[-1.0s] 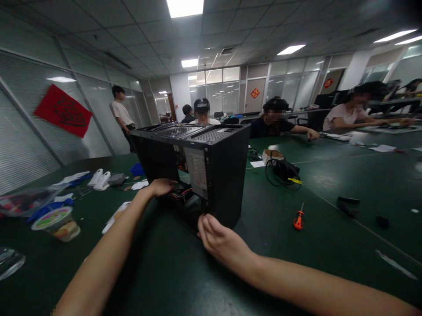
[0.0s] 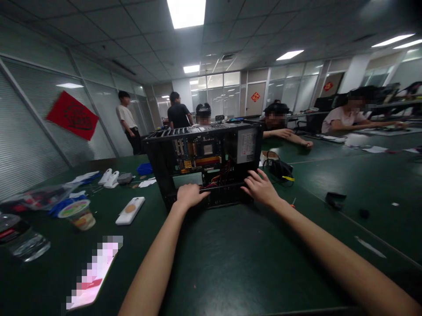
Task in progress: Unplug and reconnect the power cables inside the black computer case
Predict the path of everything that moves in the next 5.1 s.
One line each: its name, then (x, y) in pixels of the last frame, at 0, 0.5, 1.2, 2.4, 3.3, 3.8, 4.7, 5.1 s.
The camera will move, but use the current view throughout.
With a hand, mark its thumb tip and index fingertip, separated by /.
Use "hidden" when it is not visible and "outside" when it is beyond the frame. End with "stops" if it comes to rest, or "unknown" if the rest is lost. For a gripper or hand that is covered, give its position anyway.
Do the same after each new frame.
multicolored power cable bundle with black connector: (214, 180) (214, 180) (204, 167) (208, 163) (207, 163) (205, 162) (204, 166) (204, 174)
left hand: (211, 192)/(197, 194) (207, 191)/(198, 182) (196, 158)/(191, 167) (213, 177)/(207, 153) (203, 157)/(202, 155) (201, 158)/(200, 153) (209, 166)/(200, 162) (201, 163)/(202, 169)
right hand: (244, 185)/(245, 181) (243, 189)/(245, 189) (222, 184)/(225, 184) (212, 152)/(203, 156) (215, 167)/(213, 166) (206, 169)/(204, 173) (220, 170)/(213, 165) (201, 185)/(204, 175)

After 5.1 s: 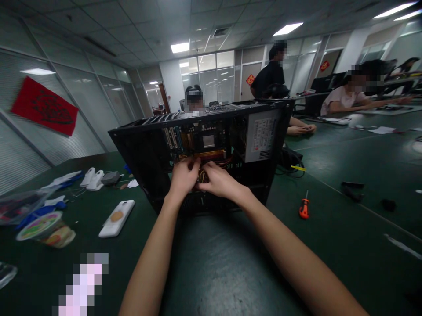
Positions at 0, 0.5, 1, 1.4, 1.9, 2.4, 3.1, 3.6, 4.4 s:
multicolored power cable bundle with black connector: (202, 173) (208, 177) (204, 169) (205, 161) (209, 162) (213, 156) (215, 163) (214, 169) (251, 151)
left hand: (198, 159)/(199, 166) (199, 189)/(201, 184) (186, 162)/(187, 160) (190, 157)/(189, 154) (206, 166)/(208, 158) (212, 182)/(202, 147) (212, 176)/(206, 144) (217, 187)/(205, 138) (215, 170)/(217, 130)
right hand: (199, 185)/(202, 172) (210, 178)/(217, 175) (214, 186)/(218, 180) (214, 177)/(219, 181) (200, 167)/(196, 163) (214, 165)/(214, 170) (208, 160)/(216, 172) (207, 175)/(215, 182) (248, 160)/(245, 155)

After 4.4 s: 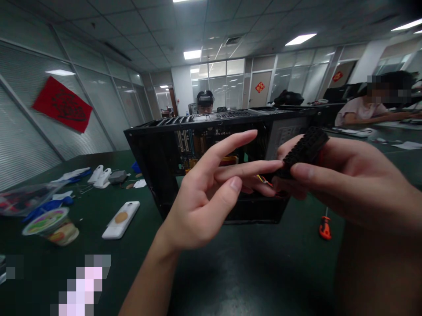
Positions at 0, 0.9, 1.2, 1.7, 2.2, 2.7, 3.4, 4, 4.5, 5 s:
multicolored power cable bundle with black connector: (295, 162) (290, 159) (288, 163) (269, 178) (256, 178) (256, 179) (246, 178) (222, 182) (219, 184) (219, 185)
left hand: (250, 181)/(252, 134) (253, 177)/(247, 133) (259, 183)/(258, 139) (269, 182)/(257, 166) (253, 171)/(250, 152) (250, 173)/(244, 157) (234, 171)/(241, 160) (214, 169)/(218, 164) (214, 174)/(216, 171) (215, 175)/(217, 171)
right hand: (287, 171)/(277, 164) (275, 167)/(270, 167) (273, 171)/(270, 171) (270, 141)/(258, 154) (253, 146)/(246, 157) (250, 147)/(244, 154) (247, 146)/(238, 148) (228, 175)/(228, 175) (227, 176)/(226, 175) (225, 178)/(224, 175)

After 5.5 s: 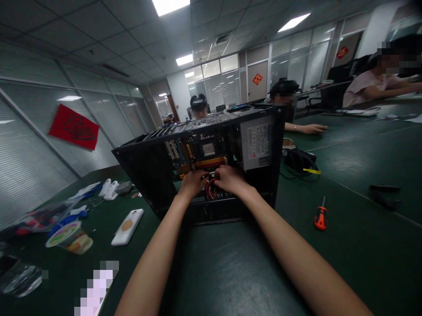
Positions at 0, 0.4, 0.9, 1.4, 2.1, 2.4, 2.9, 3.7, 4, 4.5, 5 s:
left hand: (207, 178)/(209, 174) (207, 178)/(211, 174) (208, 179)/(211, 175) (207, 178)/(209, 176) (207, 177)/(209, 175) (208, 177)/(208, 176) (207, 176)/(206, 175) (210, 179)/(208, 184) (209, 178)/(209, 184) (209, 178)/(208, 184) (209, 177)/(208, 180)

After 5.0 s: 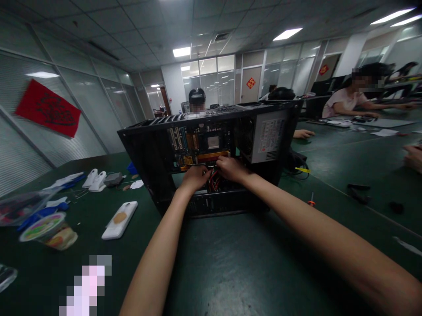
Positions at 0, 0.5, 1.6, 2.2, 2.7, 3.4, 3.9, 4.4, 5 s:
left hand: (209, 173)/(207, 176) (208, 171)/(208, 169) (209, 171)/(208, 169) (206, 169)/(206, 168) (198, 193)/(193, 201) (193, 205)/(195, 197) stops
right hand: (218, 170)/(217, 170) (220, 171)/(215, 171) (222, 171)/(220, 172) (221, 167)/(220, 168) (229, 196)/(240, 192) stops

